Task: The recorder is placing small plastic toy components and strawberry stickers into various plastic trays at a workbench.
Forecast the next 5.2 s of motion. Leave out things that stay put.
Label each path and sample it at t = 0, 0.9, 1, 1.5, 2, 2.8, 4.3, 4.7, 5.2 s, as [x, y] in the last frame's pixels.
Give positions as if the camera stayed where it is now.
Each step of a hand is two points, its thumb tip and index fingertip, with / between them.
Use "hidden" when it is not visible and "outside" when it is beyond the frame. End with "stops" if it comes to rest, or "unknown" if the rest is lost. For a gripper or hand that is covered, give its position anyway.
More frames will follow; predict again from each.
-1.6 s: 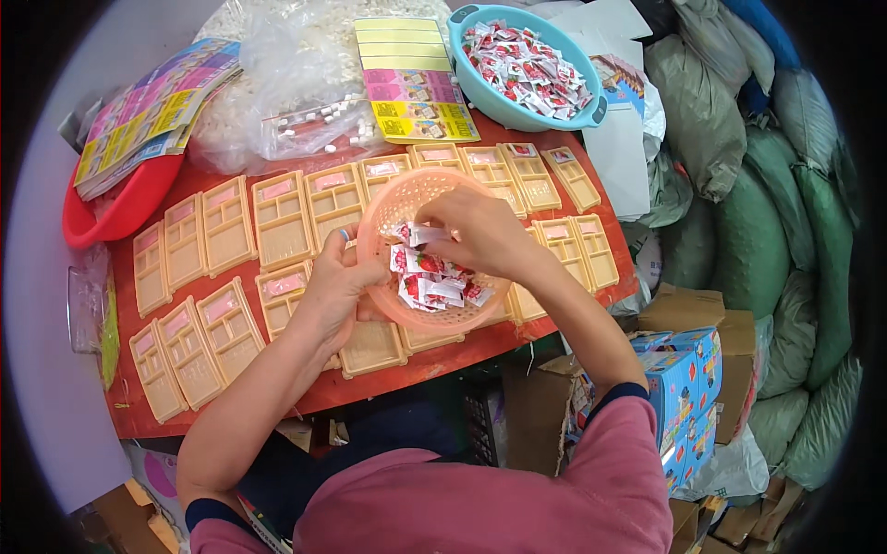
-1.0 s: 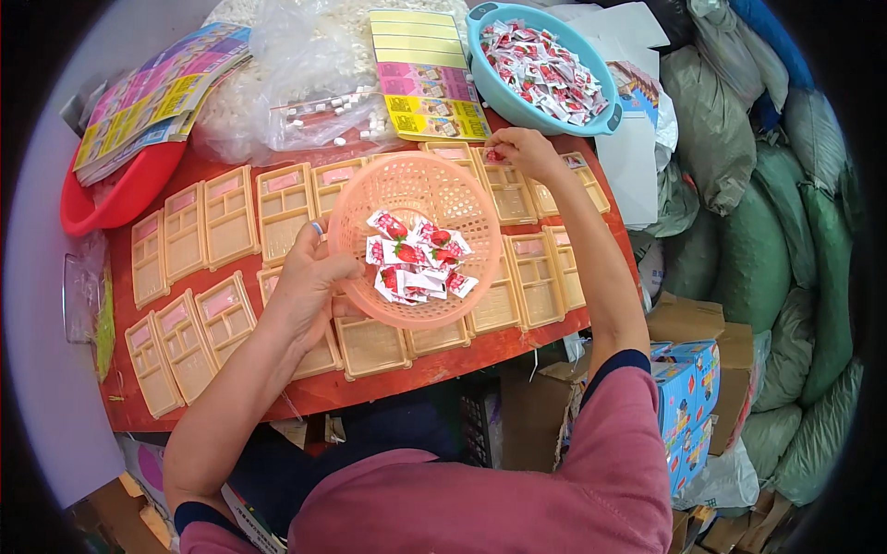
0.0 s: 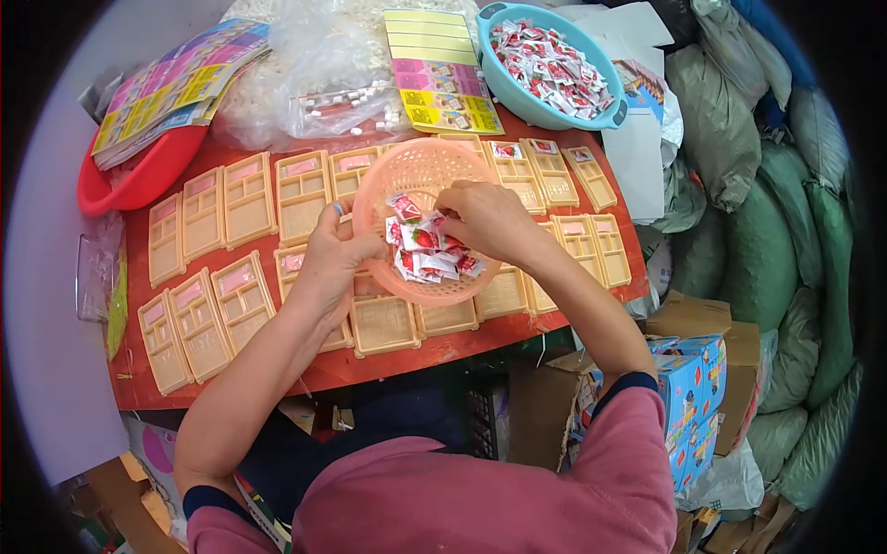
pink plastic basket: [428, 222] [382, 214] [385, 214] [393, 222] [371, 248] [341, 249] [275, 262] [282, 263] [262, 264]
strawberry packet: [437, 219] [454, 146] stops
strawberry packet: hidden hidden hidden hidden [367, 225] [404, 148] hidden hidden [404, 148]
left hand: [384, 243]/[368, 205] [331, 242]/[318, 207] [335, 241]/[322, 207] [347, 246]/[331, 210] [321, 274]/[307, 233] [293, 280]/[279, 241] [233, 309]/[220, 270] [241, 308]/[229, 268] [228, 308]/[213, 269]
right hand: [446, 222]/[447, 205] [463, 142]/[464, 137] [464, 141]/[467, 136] [442, 141]/[441, 134] [379, 227]/[378, 211] [433, 149]/[425, 140] [369, 159]/[365, 154] [346, 159]/[342, 148] [317, 252]/[316, 244]

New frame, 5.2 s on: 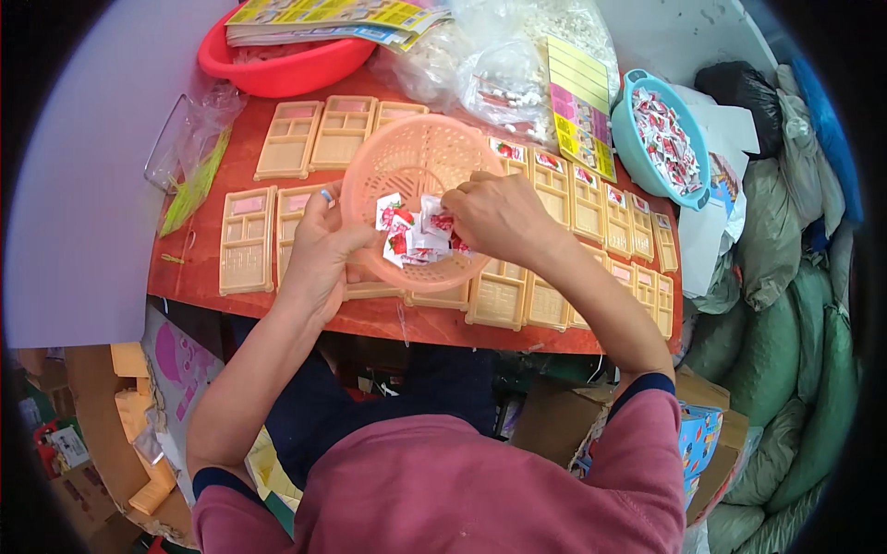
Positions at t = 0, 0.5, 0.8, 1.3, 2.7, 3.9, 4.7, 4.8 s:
pink plastic basket: [423, 202] [351, 203] [353, 210] [367, 207] [308, 217] [272, 218] stops
strawberry packet: [441, 219] [460, 113] [453, 134] [398, 115] stops
strawberry packet: hidden hidden hidden hidden [391, 116] hidden [353, 122] [353, 122]
strawberry packet: hidden hidden hidden hidden hidden [358, 101] [333, 107] [333, 107]
left hand: [375, 228]/[357, 186] [298, 242]/[286, 200] [299, 247]/[286, 205] [318, 239]/[302, 199] [262, 261]/[248, 221] [228, 266]/[214, 230] stops
right hand: [465, 215]/[464, 208] [468, 131]/[464, 118] [463, 141]/[461, 132] [420, 204]/[409, 188] [408, 120]/[410, 114] [361, 99]/[363, 95] [286, 225]/[281, 204] [280, 236]/[278, 216]

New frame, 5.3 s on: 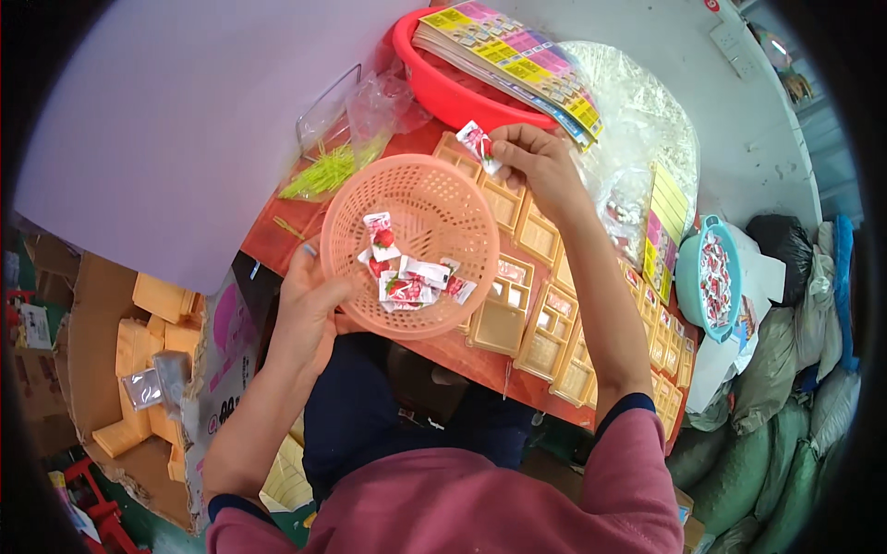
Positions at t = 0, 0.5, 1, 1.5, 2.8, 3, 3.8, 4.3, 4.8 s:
pink plastic basket: [410, 247] [376, 248] [375, 255] [403, 267] [341, 334] [345, 330] [375, 353] [384, 355] [423, 347]
strawberry packet: [478, 145] [469, 140] [455, 149] stops
strawberry packet: hidden hidden hidden [382, 251] [398, 207] stops
left hand: [350, 275]/[335, 233] [323, 280]/[310, 247] [323, 285]/[307, 249] [352, 304]/[330, 257] [298, 379]/[277, 339] [303, 376]/[282, 335] [329, 395]/[308, 352] [333, 394]/[314, 348] [373, 384]/[349, 335]
right hand: [489, 150]/[485, 152] [477, 138]/[476, 136] [471, 149]/[468, 142] [385, 277]/[401, 244] [403, 202]/[401, 192] [406, 206]/[403, 194] [461, 249]/[449, 241] [454, 230]/[454, 219] [435, 369]/[420, 351]

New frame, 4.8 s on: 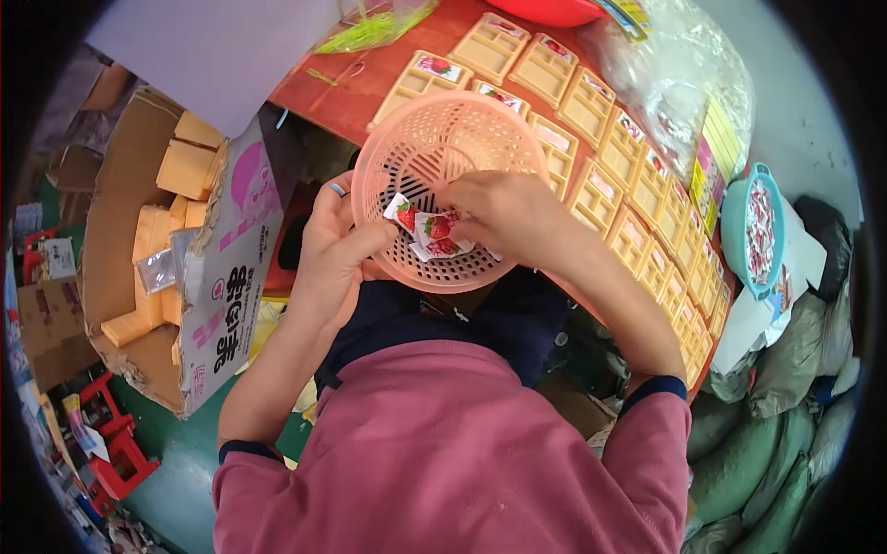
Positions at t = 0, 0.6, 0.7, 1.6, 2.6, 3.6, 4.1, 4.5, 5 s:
pink plastic basket: [449, 191] [452, 206] [452, 207] [525, 224] [515, 223] [527, 238] [586, 246] [590, 242] [564, 221]
strawberry packet: [441, 226] [554, 135] stops
strawberry packet: hidden hidden hidden [539, 255] [611, 188] [609, 188] hidden hidden hidden
strawberry packet: hidden hidden hidden hidden [514, 236] [523, 253] [547, 254] [573, 264] [621, 226]
strawberry packet: hidden hidden hidden hidden [536, 275] [543, 294] [553, 286] [559, 282] [566, 276]
strawberry packet: hidden hidden hidden hidden [480, 236] [489, 249] [546, 248] [558, 247] [535, 233]
strawberry packet: hidden hidden hidden hidden [491, 267] [498, 282] [550, 280] [558, 275] [541, 263]
left hand: [388, 224]/[370, 175] [392, 233]/[378, 185] [393, 231]/[377, 186] [473, 243]/[459, 185] [460, 237]/[444, 186] [468, 254]/[458, 196] [538, 261]/[531, 199] [546, 251]/[537, 192] [515, 230]/[504, 177]
right hand: [461, 221]/[446, 200] [565, 131]/[561, 122] [560, 133]/[557, 125] [526, 266]/[529, 242] [600, 193]/[606, 188] [600, 193]/[602, 185] [547, 270]/[566, 246] [572, 271]/[579, 256] [633, 234]/[632, 229]

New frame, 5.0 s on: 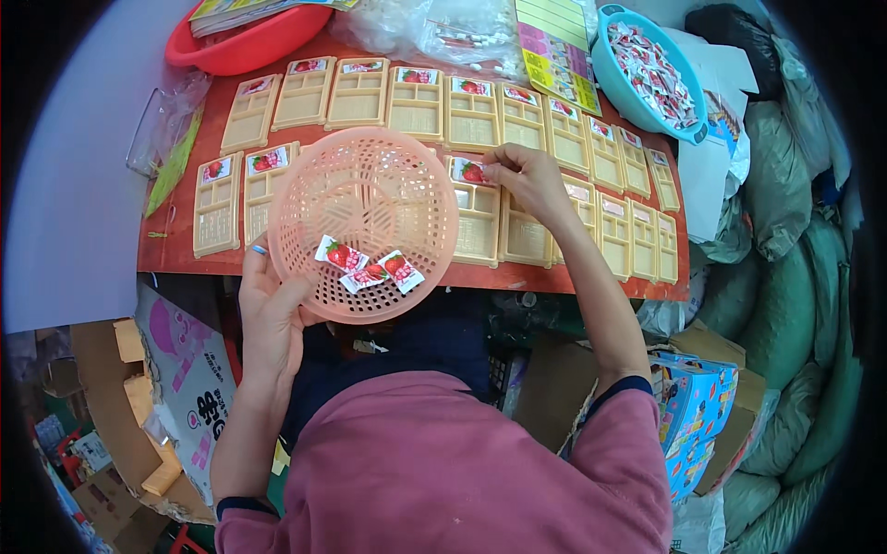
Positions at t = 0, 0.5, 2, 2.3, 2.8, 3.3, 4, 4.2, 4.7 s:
pink plastic basket: [363, 224] [385, 213] [449, 177] [467, 183] [505, 183] [504, 185] [527, 205] [519, 193] [519, 197]
strawberry packet: [401, 271] [418, 259] [522, 179] hidden hidden hidden hidden hidden hidden
strawberry packet: [340, 255] [362, 236] [406, 205] [424, 204] [466, 204] [568, 190] [575, 190] stops
strawberry packet: [364, 277] [383, 261] [438, 226] [454, 229] [479, 236] [480, 234] [481, 274] [522, 247] [604, 207]
left hand: [308, 271]/[286, 228] [340, 252]/[316, 205] [384, 215]/[358, 172] [410, 214]/[383, 171] [429, 216]/[405, 167] [426, 214]/[406, 168] [441, 218]/[423, 170] [434, 212]/[415, 167] [425, 223]/[411, 171]
right hand: [488, 171]/[488, 166] [478, 191]/[482, 174] [533, 187]/[532, 179] [507, 206]/[510, 192] [488, 208]/[487, 191] [575, 184]/[573, 177] [499, 289]/[488, 265] [547, 251]/[537, 234] [615, 219]/[613, 208]

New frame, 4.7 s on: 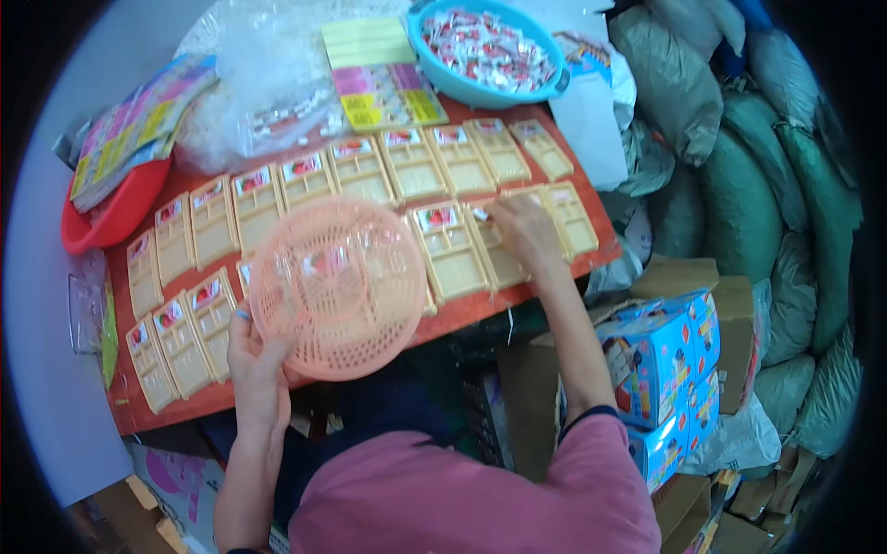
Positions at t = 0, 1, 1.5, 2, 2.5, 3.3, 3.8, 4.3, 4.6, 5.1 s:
pink plastic basket: [337, 287] [281, 295] [252, 299] [272, 310] [279, 310] [480, 13] [476, 47] stops
strawberry packet: hidden [469, 70] [503, 110] [523, 196] stops
strawberry packet: hidden hidden hidden hidden [481, 71] [562, 107] [563, 190] [556, 195] [559, 195] [566, 194]
right hand: [499, 219]/[492, 210] [467, 72]/[476, 73] [516, 97]/[509, 96] [525, 191]/[523, 189] [482, 75]/[487, 75] [568, 111]/[566, 113] [573, 178]/[570, 181] [562, 187]/[561, 184] [537, 192]/[529, 178] [534, 207]/[522, 195]

